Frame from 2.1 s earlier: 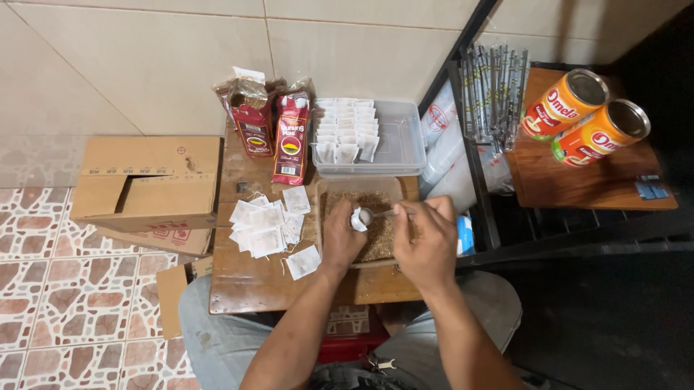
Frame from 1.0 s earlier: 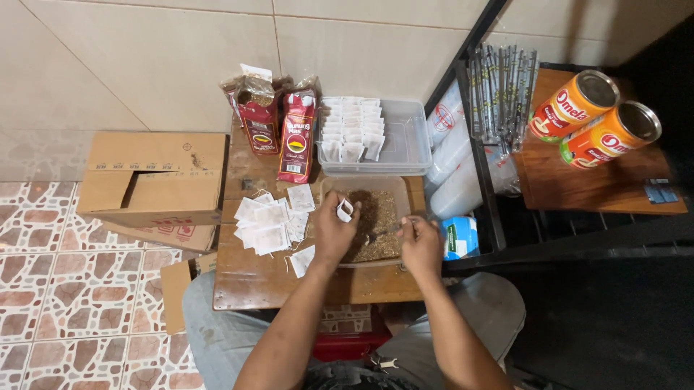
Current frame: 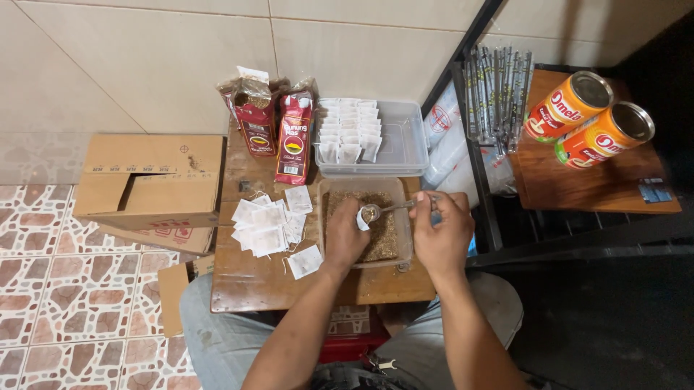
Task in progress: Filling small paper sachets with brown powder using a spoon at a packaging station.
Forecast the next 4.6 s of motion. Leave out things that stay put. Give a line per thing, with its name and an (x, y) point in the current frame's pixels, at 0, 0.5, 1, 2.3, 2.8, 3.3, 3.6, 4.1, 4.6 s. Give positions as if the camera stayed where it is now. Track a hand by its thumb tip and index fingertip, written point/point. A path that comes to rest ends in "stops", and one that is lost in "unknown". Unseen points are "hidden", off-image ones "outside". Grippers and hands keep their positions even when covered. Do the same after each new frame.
metal spoon: (395, 207) (392, 207) (393, 209) (389, 237) stops
left hand: (363, 220)/(364, 215) (368, 217)/(366, 212) (364, 215)/(362, 213) (367, 215)/(367, 215) (363, 215)/(361, 218) (367, 213)/(369, 211) (363, 210)/(364, 209) (375, 212)/(374, 211) (379, 218)/(375, 210)
right hand: (422, 196)/(413, 204) (407, 198)/(397, 203) (412, 200)/(405, 204) (382, 216)/(379, 220) (383, 227)/(381, 227) (384, 215)/(382, 215) (383, 217)/(382, 216) (383, 216)/(380, 217) (388, 212)/(385, 210)

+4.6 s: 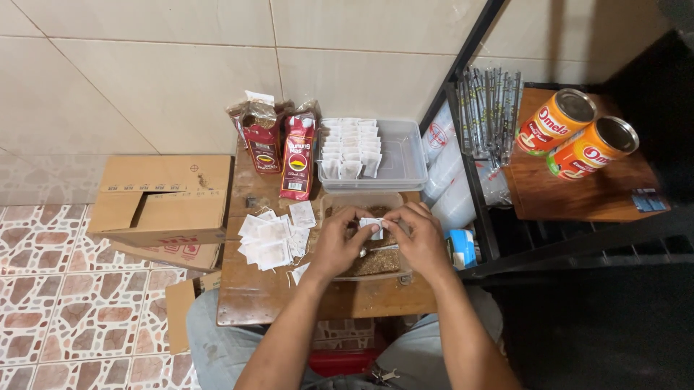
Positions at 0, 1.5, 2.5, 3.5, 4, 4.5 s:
left hand: (377, 229)/(373, 221) (381, 234)/(384, 221) (374, 216)/(382, 213) (375, 219)/(374, 218) (379, 221)/(382, 220) (382, 215)/(381, 212)

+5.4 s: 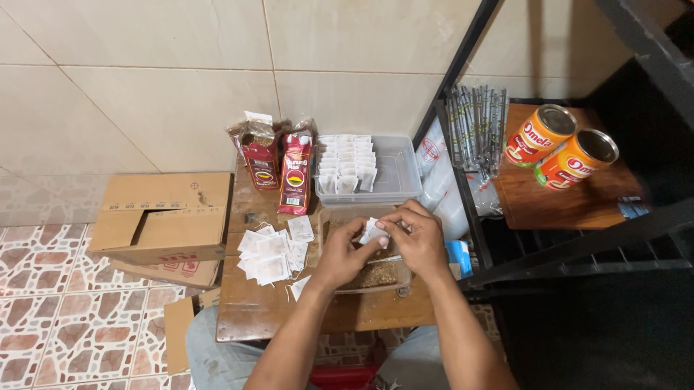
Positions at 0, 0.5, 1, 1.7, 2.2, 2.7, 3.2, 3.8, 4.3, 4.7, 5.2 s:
left hand: (387, 241)/(380, 235) (391, 245)/(382, 221) (376, 224)/(370, 213) (361, 216)/(359, 202) (374, 223)/(371, 224) (371, 220)/(368, 223) (378, 232)/(376, 217) (379, 238)/(375, 232) (378, 234)/(379, 223) (382, 237)/(378, 231) (382, 232)/(381, 218)

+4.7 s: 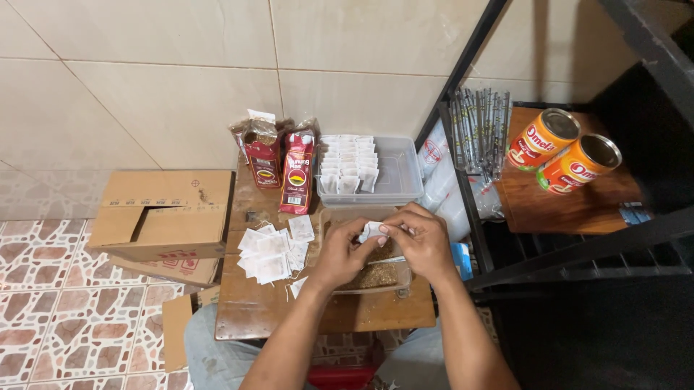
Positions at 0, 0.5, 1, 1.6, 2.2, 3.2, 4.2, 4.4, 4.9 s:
white paper sachet with string: (373, 232) (378, 234) (384, 238) (373, 254) (380, 237) (377, 231) (381, 238) stops
left hand: (384, 239)/(380, 232) (384, 233)/(384, 219) (381, 231)/(381, 230) (365, 220)/(396, 240) (385, 232)/(383, 226) (384, 230)/(381, 226) (381, 226)/(381, 224) stops
right hand: (384, 227)/(380, 226) (387, 228)/(382, 227) (392, 234)/(387, 228) (389, 241)/(381, 238) (391, 228)/(385, 225) (388, 222)/(384, 222) (390, 228)/(384, 228) stops

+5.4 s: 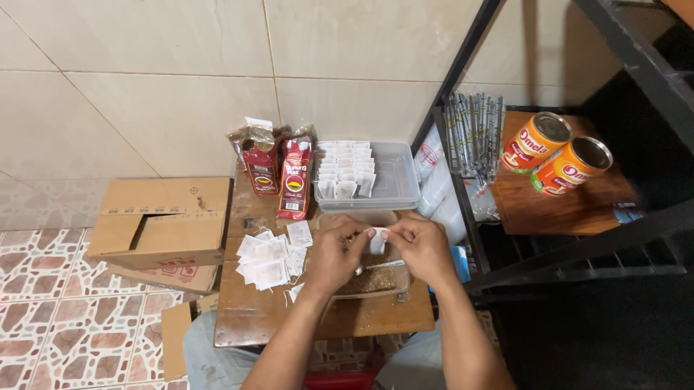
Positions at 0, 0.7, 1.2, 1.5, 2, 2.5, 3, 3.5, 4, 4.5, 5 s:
white paper sachet with string: (377, 242) (372, 237) (373, 227) (373, 224) (378, 243) (380, 189) (364, 189) (356, 191) stops
left hand: (372, 231)/(374, 229) (381, 242)/(376, 234) (386, 238)/(371, 220) (375, 234)/(374, 220) (373, 237)/(375, 236) (351, 250)/(337, 233) (347, 269)/(339, 247) (323, 255)/(320, 239) (329, 257)/(332, 249) (344, 248)/(338, 245) (341, 241)/(333, 240)
right hand: (388, 235)/(386, 234) (384, 230)/(382, 228) (387, 228)/(385, 226) (388, 213)/(384, 214) (382, 237)/(379, 235) (388, 190)/(386, 185) (369, 185)/(368, 181) (387, 204)/(386, 193) (347, 253)/(349, 247) (353, 245)/(356, 232) (348, 248)/(345, 236)

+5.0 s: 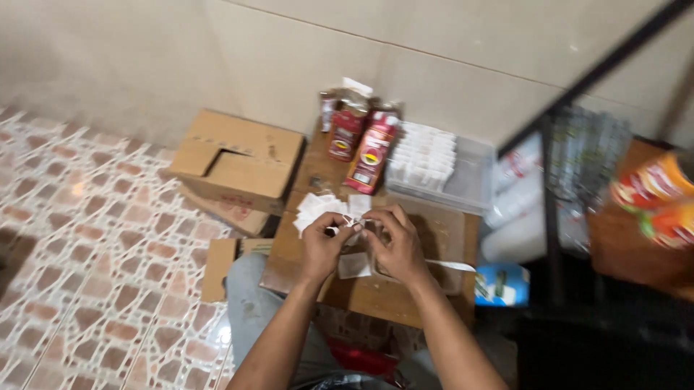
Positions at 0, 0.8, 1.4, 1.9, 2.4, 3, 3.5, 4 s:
metal spoon: (439, 263) hidden hidden (389, 251) (391, 245) (384, 245) (413, 232) (409, 224)
white paper sachet with string: (354, 224) (378, 240) (374, 240) (358, 244) (347, 249) (322, 242) (345, 236) (370, 237)
left hand: (357, 224)/(349, 223) (392, 252)/(385, 239) (372, 248)/(372, 234) (365, 244)/(359, 237) (362, 244)/(347, 245) (336, 233)/(324, 237) (354, 233)/(342, 232) (368, 251)/(365, 235)
right hand: (365, 232)/(364, 219) (391, 247)/(380, 242) (373, 250)/(376, 252) (397, 241)/(401, 235) (397, 242)/(399, 242) (403, 243)/(394, 247) (443, 233)/(431, 235) (432, 215)/(421, 222)

